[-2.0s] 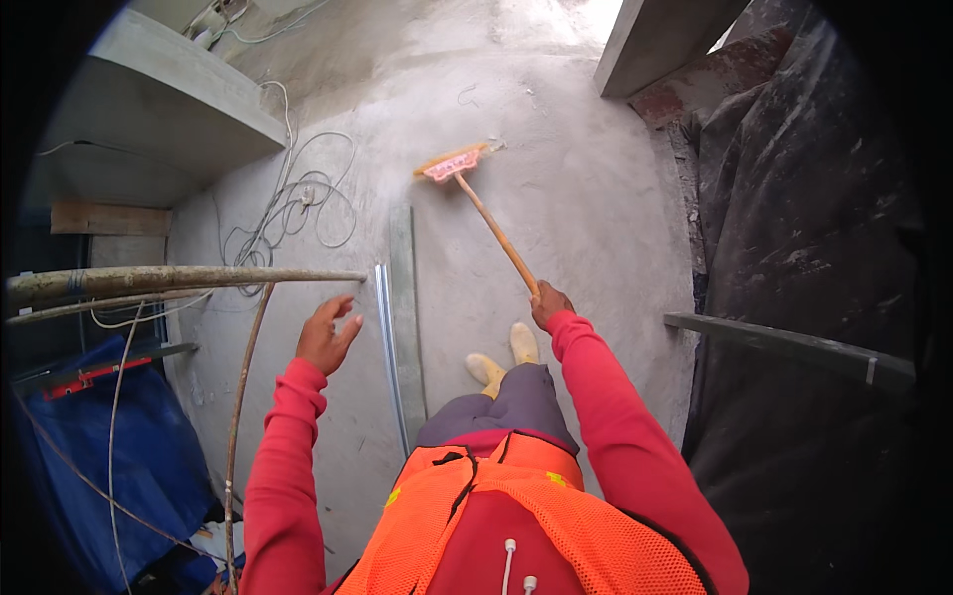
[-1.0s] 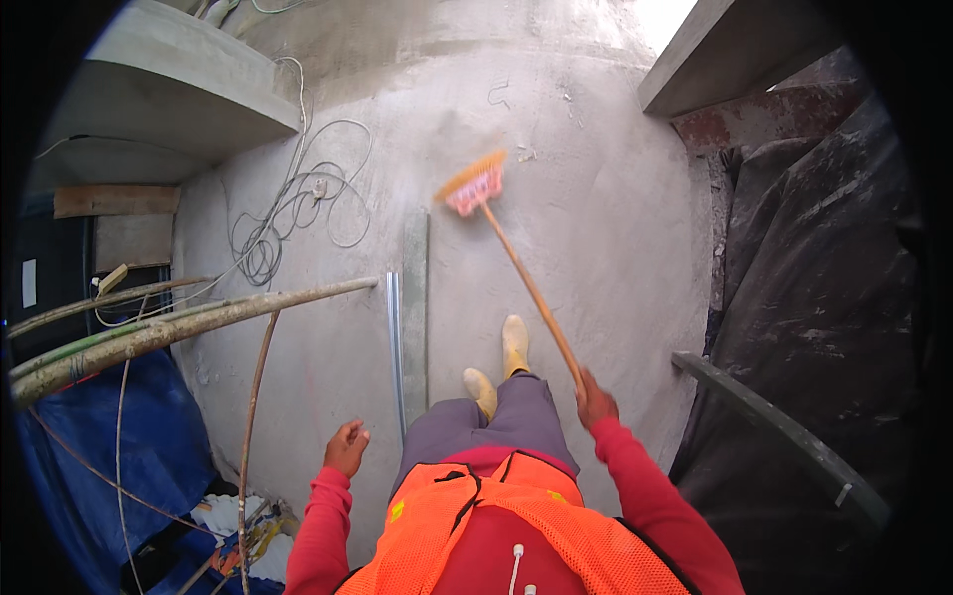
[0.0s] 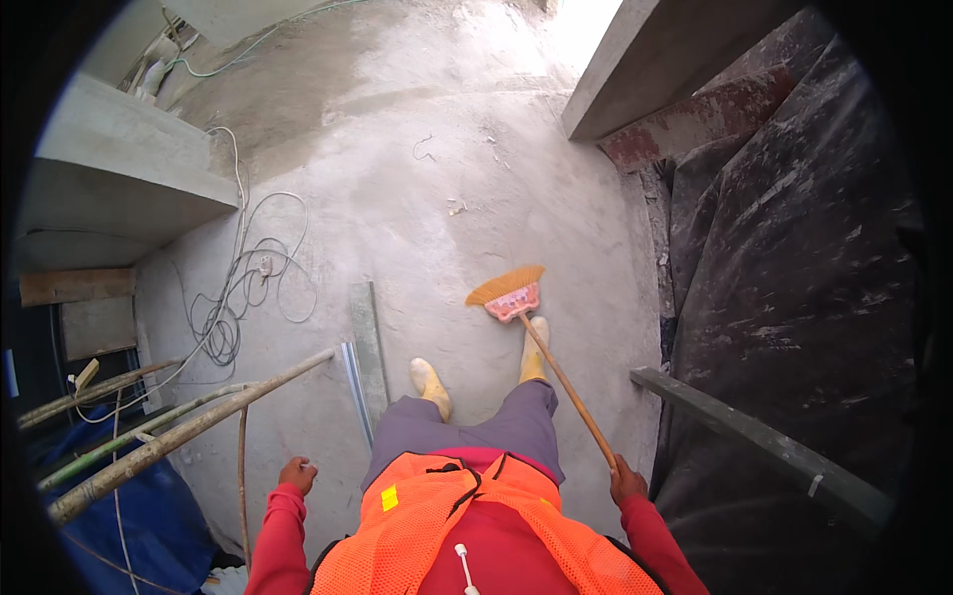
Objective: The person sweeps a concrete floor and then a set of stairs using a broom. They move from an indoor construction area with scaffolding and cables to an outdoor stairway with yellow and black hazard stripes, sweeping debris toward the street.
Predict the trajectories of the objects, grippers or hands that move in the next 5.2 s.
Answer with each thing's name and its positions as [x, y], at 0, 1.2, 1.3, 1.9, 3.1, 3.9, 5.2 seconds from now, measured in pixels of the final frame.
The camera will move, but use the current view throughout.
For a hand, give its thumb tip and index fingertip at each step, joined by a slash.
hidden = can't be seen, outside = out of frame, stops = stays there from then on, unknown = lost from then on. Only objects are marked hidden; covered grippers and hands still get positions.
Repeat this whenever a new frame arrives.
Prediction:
broom with wooden handle, pink head and orange bristles: [561, 376] [543, 173] [541, 166] [571, 158] [426, 68] [443, 46] [414, 80]
left hand: [315, 467]/[305, 461] [440, 313]/[427, 297] [445, 275]/[433, 260] [439, 319]/[422, 325] [437, 238]/[419, 239] [448, 132]/[432, 135] [485, 128]/[484, 138]
right hand: [617, 474]/[621, 456] [605, 259]/[604, 244] [601, 243]/[600, 228] [651, 216]/[645, 205] [508, 95]/[502, 89] [519, 68]/[512, 63] [459, 118]/[451, 122]

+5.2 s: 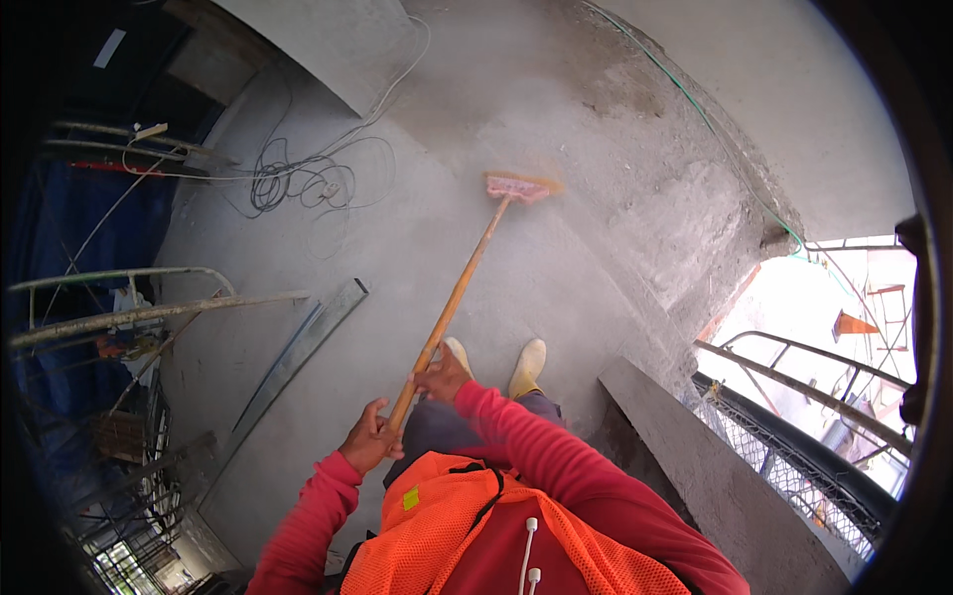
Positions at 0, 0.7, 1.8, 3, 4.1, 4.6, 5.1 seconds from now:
broom with wooden handle, pink head and orange bristles: [462, 286] [345, 392] [349, 372] [461, 177] [466, 233] [508, 202] [456, 187]
left hand: [395, 427]/[399, 422] [322, 502]/[316, 505] [304, 462]/[296, 468] [425, 255]/[416, 266] [387, 349]/[375, 357] [487, 288]/[484, 300] [364, 419]/[370, 421]
right hand: [413, 385]/[444, 350] [542, 375]/[553, 358] [537, 423]/[545, 410] [597, 278]/[608, 257] [609, 361]/[620, 350] [540, 245]/[545, 262] [517, 219]/[526, 226]

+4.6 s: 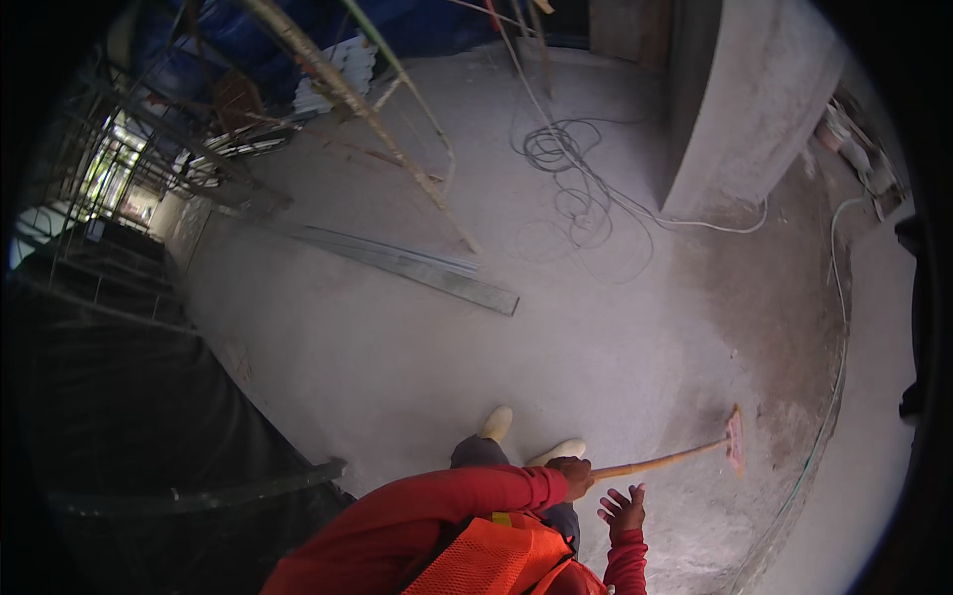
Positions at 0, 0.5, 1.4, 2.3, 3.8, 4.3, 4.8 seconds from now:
broom with wooden handle, pink head and orange bristles: [666, 461] [661, 403] [314, 284] [229, 252] [198, 228] [202, 230] [187, 225]
left hand: [591, 481]/[578, 478] [418, 418]/[415, 416] [329, 447]/[332, 456] [238, 325]/[241, 333] [180, 277]/[181, 280] [181, 283]/[183, 286] [156, 260]/[157, 262]
right hand: [637, 486]/[623, 488] [654, 469]/[650, 475] [341, 306]/[349, 303] [236, 247]/[243, 246] [198, 226]/[201, 225] [203, 226]/[206, 223] [189, 223]/[191, 220]

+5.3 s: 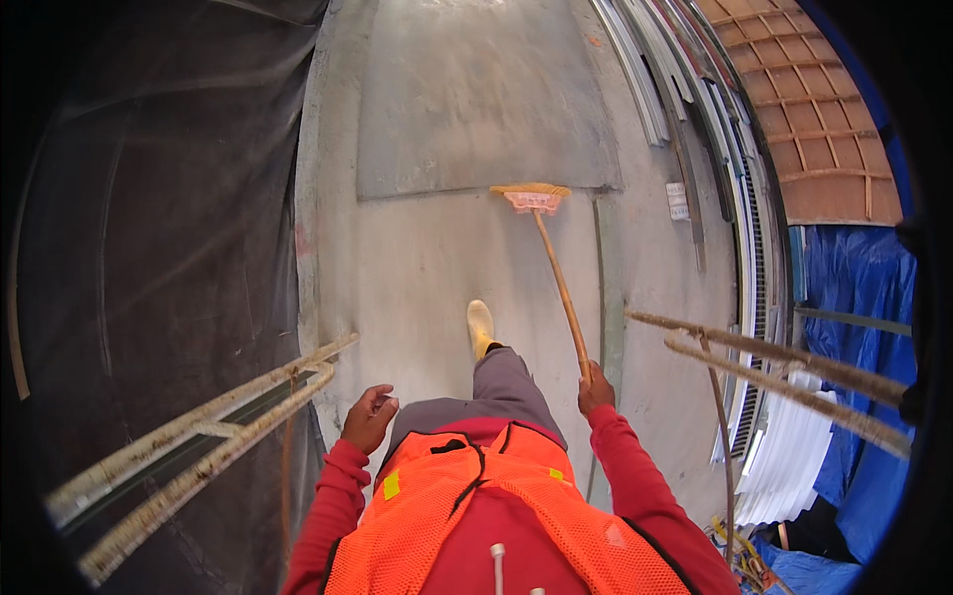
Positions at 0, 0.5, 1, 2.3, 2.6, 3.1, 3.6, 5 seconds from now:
broom with wooden handle, pink head and orange bristles: [560, 281] [455, 227] [362, 116] [363, 88] [320, 158] [335, 247] [334, 114] [461, 108]
left hand: [391, 407]/[387, 396] [374, 324]/[371, 322] [315, 340]/[314, 348] [336, 140]/[343, 154] [259, 253]/[255, 268] [288, 355]/[284, 366] [292, 203]/[287, 216] [327, 169]/[326, 159]
right hand: [586, 390]/[596, 369] [554, 281]/[544, 257] [429, 89]/[422, 93] [342, 147]/[360, 137] [401, 198]/[411, 194] [491, 220]/[502, 218] [513, 197]/[524, 190] [460, 178]/[463, 188]

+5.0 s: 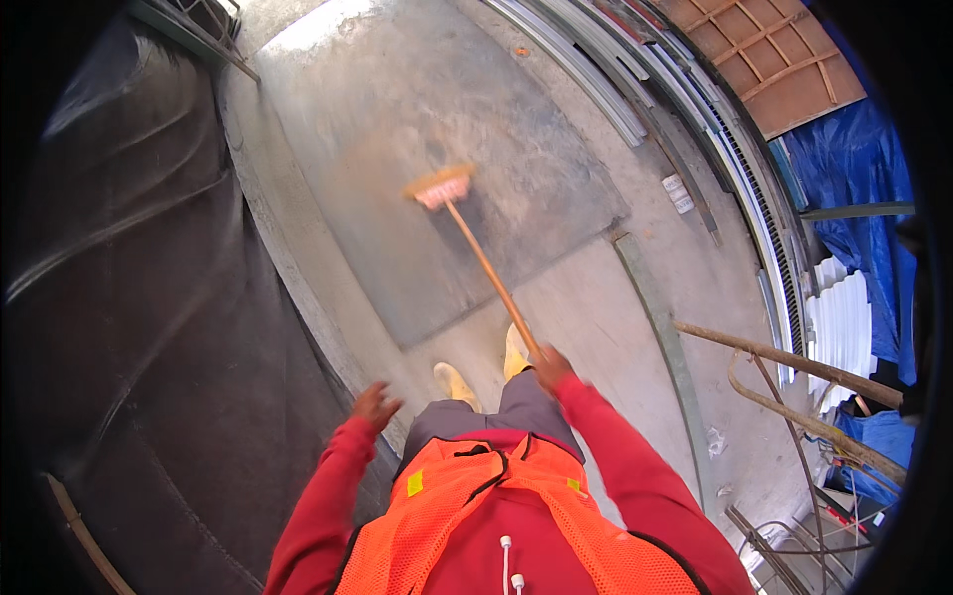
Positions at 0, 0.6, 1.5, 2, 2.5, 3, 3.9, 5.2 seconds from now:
broom with wooden handle, pink head and orange bristles: [485, 265] [484, 232] [388, 59] [490, 96] [461, 3] [465, 30] [515, 37] [543, 16]
left hand: [402, 402]/[386, 383] [419, 371]/[419, 353] [306, 14]/[303, 20] [449, 41]/[457, 42] outside outside outside outside
right hand: [532, 352]/[536, 355] [451, 312]/[458, 280] [391, 100]/[401, 99] [501, 134]/[507, 136] [448, 43]/[456, 44] [464, 68]/[470, 71] [512, 79]/[519, 79] [549, 61]/[556, 58]

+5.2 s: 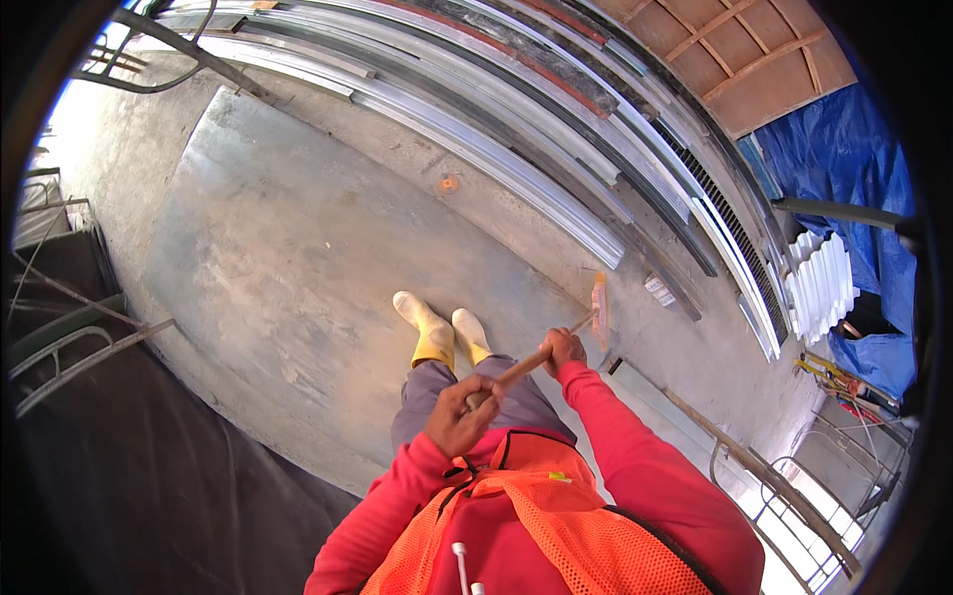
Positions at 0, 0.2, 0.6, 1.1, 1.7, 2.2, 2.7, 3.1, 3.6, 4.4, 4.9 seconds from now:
broom with wooden handle, pink head and orange bristles: [535, 360] [478, 325] [339, 227] [324, 217] [350, 171] [259, 110] [251, 121] [254, 113] [226, 150] [360, 365] [478, 404]
left hand: [492, 406]/[495, 402] [431, 378]/[437, 371] [251, 321]/[257, 311] [249, 278]/[250, 270] [250, 180]/[251, 174] [199, 123]/[198, 121] [170, 129]/[177, 132] [191, 138]/[187, 124] [162, 182]/[157, 179] [414, 425]/[398, 429] [514, 431]/[504, 435]
right hand: [538, 348]/[545, 341] [487, 316]/[493, 303] [361, 233]/[366, 223] [354, 220]/[357, 210] [378, 212]/[380, 201] [289, 140]/[288, 132] [295, 137]/[291, 129] [288, 137]/[287, 131] [274, 167]/[267, 159] [376, 334]/[366, 338] [497, 375]/[489, 382]

